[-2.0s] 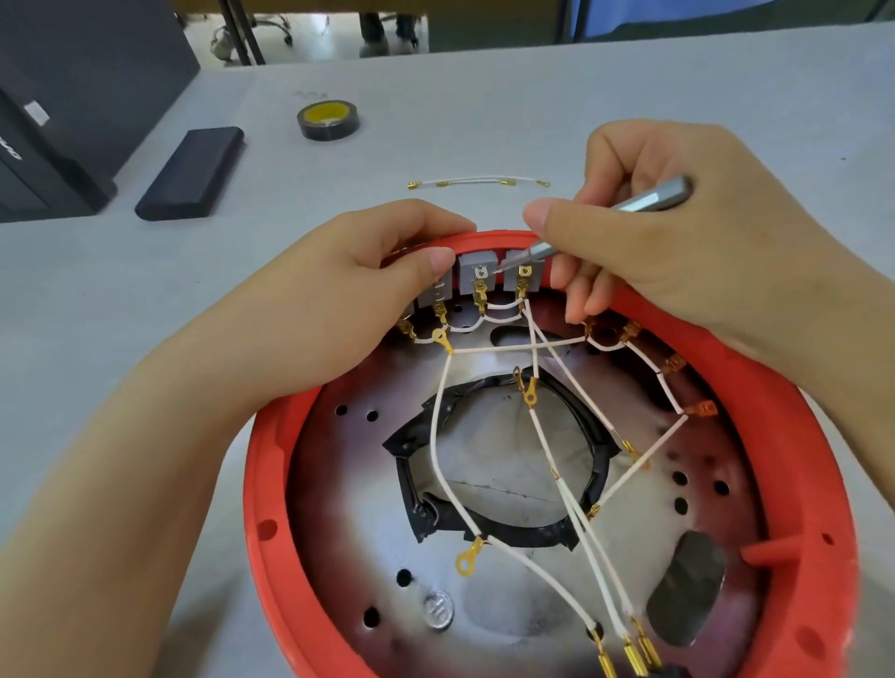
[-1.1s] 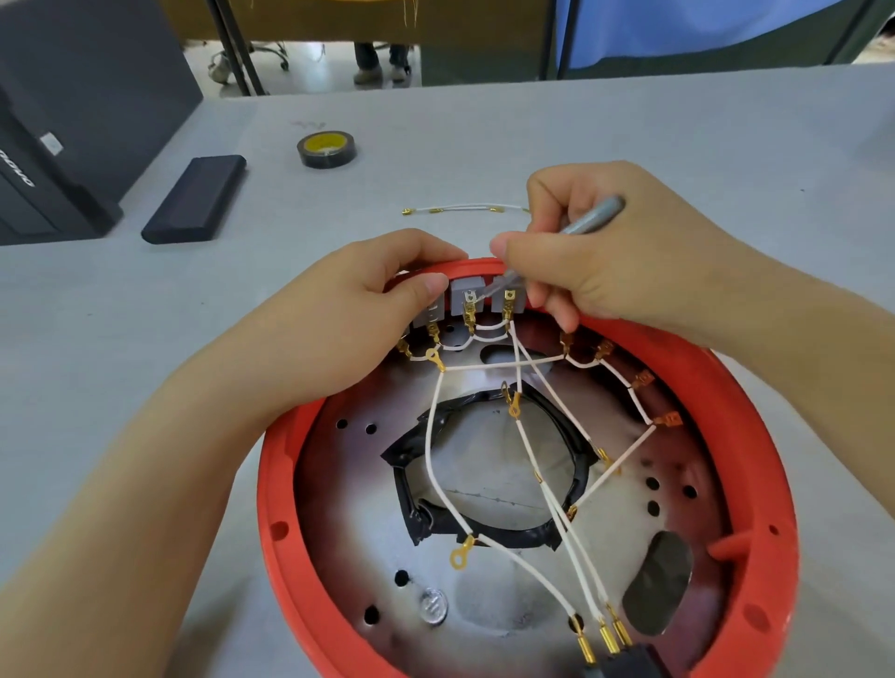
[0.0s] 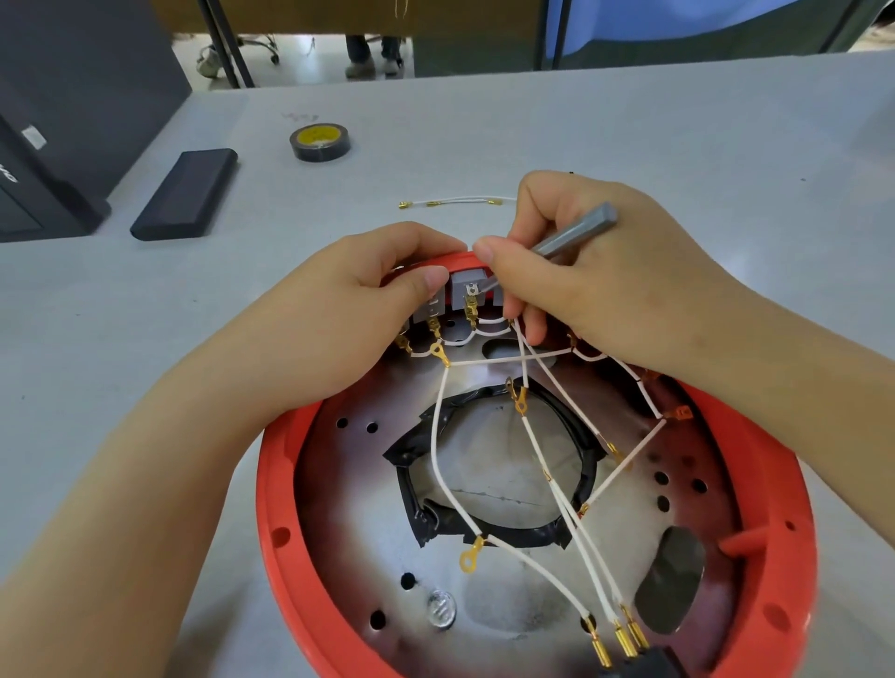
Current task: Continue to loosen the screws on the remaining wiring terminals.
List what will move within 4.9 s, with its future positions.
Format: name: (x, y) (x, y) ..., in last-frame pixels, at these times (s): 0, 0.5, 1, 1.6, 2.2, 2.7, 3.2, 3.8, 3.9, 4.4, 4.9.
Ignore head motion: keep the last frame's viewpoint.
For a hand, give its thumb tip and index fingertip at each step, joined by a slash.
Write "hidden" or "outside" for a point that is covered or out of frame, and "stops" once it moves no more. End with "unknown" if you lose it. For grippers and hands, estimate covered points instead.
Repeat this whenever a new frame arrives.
grey metal precision screwdriver: (550, 247) (546, 229) (551, 246) (511, 239) (463, 236) (428, 229) (440, 243) (467, 210) (458, 223) (581, 218) (559, 231)
round red appliance base with metal interior: (529, 486) (529, 487) (531, 488) (547, 491) (548, 488) (551, 484) (550, 485) (550, 485) (548, 488) (544, 491) (540, 490)
left hand: (442, 264)/(482, 254) (443, 264)/(482, 255) (447, 265)/(488, 256) (443, 273)/(478, 269) (430, 269)/(460, 283) (422, 271)/(458, 288) (424, 273)/(464, 278) (427, 270)/(466, 273) (428, 269)/(464, 275) (427, 266)/(467, 269) (437, 275)/(476, 271)
right hand: (473, 239)/(509, 264) (470, 228)/(504, 259) (470, 232)/(506, 261) (421, 272)/(450, 270) (398, 240)/(432, 254) (386, 232)/(433, 268) (394, 257)/(423, 253) (410, 218)/(445, 247) (404, 238)/(436, 259) (481, 214)/(519, 257) (483, 188)/(543, 243)

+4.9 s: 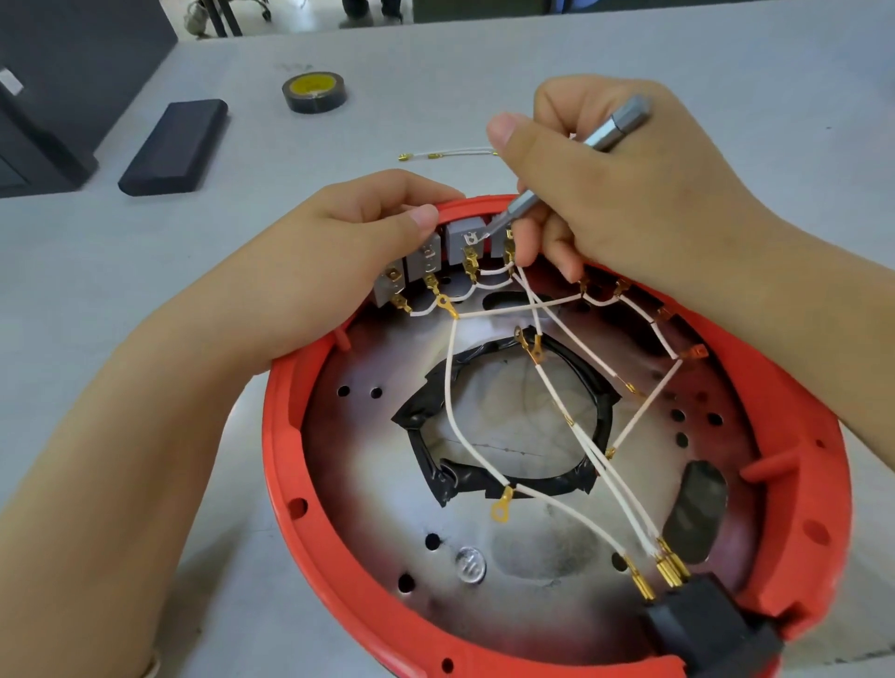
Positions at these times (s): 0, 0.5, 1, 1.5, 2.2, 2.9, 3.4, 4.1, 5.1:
grey metal precision screwdriver: (571, 165) (562, 177) (569, 180) (554, 211) (520, 134) (562, 181) (560, 176) (554, 163) (550, 161)
right hand: (489, 119)/(553, 178) (474, 120)/(548, 188) (493, 175)/(542, 200) (483, 195)/(526, 218) (467, 171)/(504, 195) (481, 186)/(530, 200) (473, 182)/(525, 196) (476, 176)/(523, 192) (481, 177)/(528, 188)

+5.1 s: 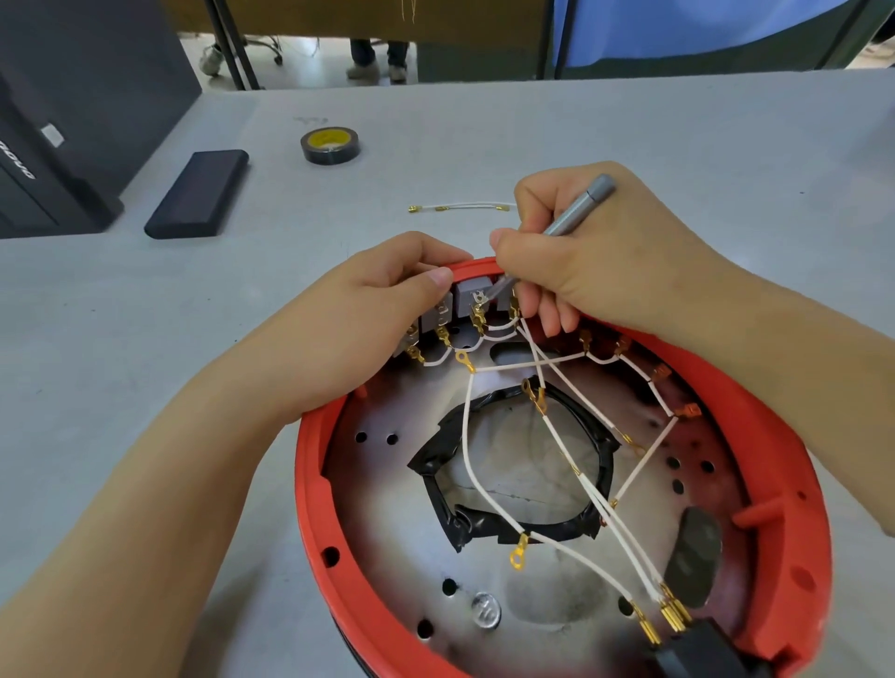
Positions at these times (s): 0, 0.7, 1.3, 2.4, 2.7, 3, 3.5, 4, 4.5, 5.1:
grey metal precision screwdriver: (552, 233) (555, 272) (558, 244) (559, 278) (550, 226) (548, 221) (529, 220) (568, 231) (589, 215) (582, 245)
round red appliance base with metal interior: (554, 486) (553, 486) (553, 486) (555, 484) (555, 486) (557, 489) (553, 488) (555, 487) (547, 486) (572, 486)
left hand: (453, 262)/(490, 261) (450, 265)/(487, 266) (452, 267)/(488, 265) (452, 268)/(486, 267) (452, 267)/(490, 271) (451, 274)/(487, 275) (450, 269)/(487, 270) (452, 266)/(486, 263) (444, 268)/(480, 270) (487, 256)/(519, 265)
right hand: (490, 243)/(534, 257) (480, 254)/(528, 277) (485, 241)/(530, 261) (475, 279)/(523, 289) (468, 254)/(518, 259) (480, 256)/(521, 258) (485, 257)/(519, 255) (497, 235)/(536, 253) (511, 220)/(557, 245) (503, 246)/(549, 260)

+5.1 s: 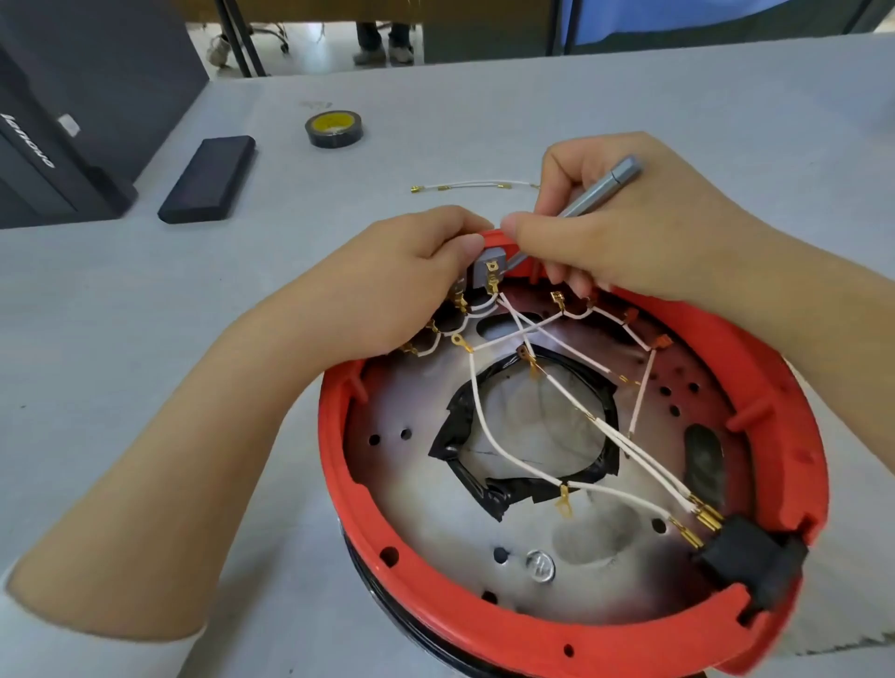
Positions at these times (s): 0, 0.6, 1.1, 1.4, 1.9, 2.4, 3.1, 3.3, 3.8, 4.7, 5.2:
grey metal precision screwdriver: (573, 212) (567, 234) (549, 185) (556, 192) (564, 200) (553, 187) (583, 287) (537, 340) (562, 296) (605, 249) (579, 140)
short white wire with gold terminals: (516, 317) (516, 317) (516, 317) (516, 317) (516, 317) (516, 317) (516, 317) (500, 373) (480, 331) (490, 199) (510, 145)
left hand: (483, 228)/(514, 237) (485, 229)/(522, 242) (484, 228)/(519, 241) (482, 230)/(519, 238) (482, 229)/(518, 235) (482, 228)/(514, 235) (485, 238)/(510, 234) (482, 238)/(508, 227) (478, 230)/(508, 229) (442, 128)/(457, 185) (467, 230)/(493, 234)
right hand: (497, 216)/(541, 229) (491, 224)/(537, 242) (495, 221)/(529, 235) (494, 217)/(533, 224) (501, 213)/(540, 225) (508, 212)/(541, 222) (484, 280)/(514, 324) (454, 330)/(503, 344) (471, 320)/(495, 346) (508, 257)/(527, 276) (531, 165)/(539, 182)

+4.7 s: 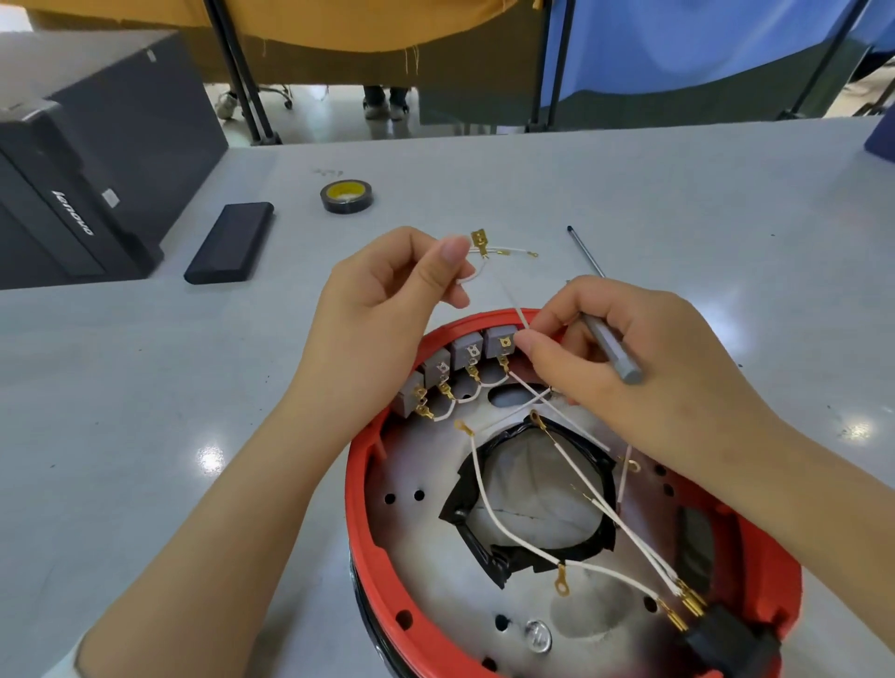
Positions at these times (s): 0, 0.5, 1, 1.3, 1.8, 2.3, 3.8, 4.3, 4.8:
grey metal precision screwdriver: (601, 333) (570, 219) (525, 246) (508, 240) (527, 220) (592, 281) (553, 314) (545, 321) (540, 317)
round red appliance base with metal interior: (566, 514) (569, 510) (562, 500) (562, 498) (564, 503) (566, 491) (581, 489) stops
short white wire with gold terminals: (503, 289) (510, 222) (479, 260) stops
left hand: (463, 232)/(475, 277) (479, 306)/(502, 309) (479, 309)/(500, 310) (478, 308)/(500, 309) (476, 304)/(493, 308) (443, 302)/(456, 306) (486, 298)/(515, 299) stops
right hand: (519, 337)/(534, 352) (529, 238)/(536, 253) (494, 263)/(507, 261) (493, 254)/(496, 252) (480, 225)/(488, 236) (528, 260)/(505, 296) (488, 300)/(530, 315) (480, 305)/(519, 320) (477, 301)/(523, 320)

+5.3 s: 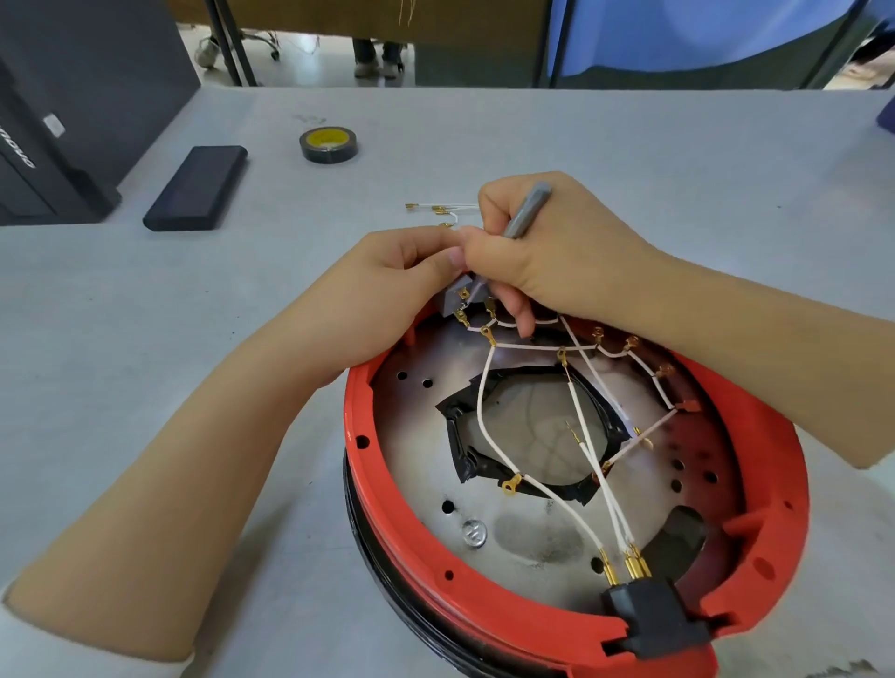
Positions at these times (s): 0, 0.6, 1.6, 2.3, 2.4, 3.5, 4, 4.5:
grey metal precision screwdriver: (510, 235) (535, 270) (520, 258) (534, 286) (539, 283) (504, 274) (503, 264) (508, 260)
round red appliance base with metal interior: (571, 457) (558, 468) (556, 470) (559, 473) (559, 472) (566, 455) (566, 459) (565, 463)
left hand: (470, 245)/(509, 259) (467, 256)/(498, 253) (465, 250)/(497, 264) (467, 254)/(501, 257) (465, 253)/(499, 256) (457, 255)/(495, 276) (463, 243)/(492, 281) (468, 241)/(482, 277)
right hand: (454, 244)/(493, 254) (464, 268)/(513, 283) (455, 252)/(506, 276) (465, 275)/(516, 295) (466, 270)/(517, 297) (433, 257)/(478, 287) (432, 240)/(485, 279) (439, 235)/(494, 271)

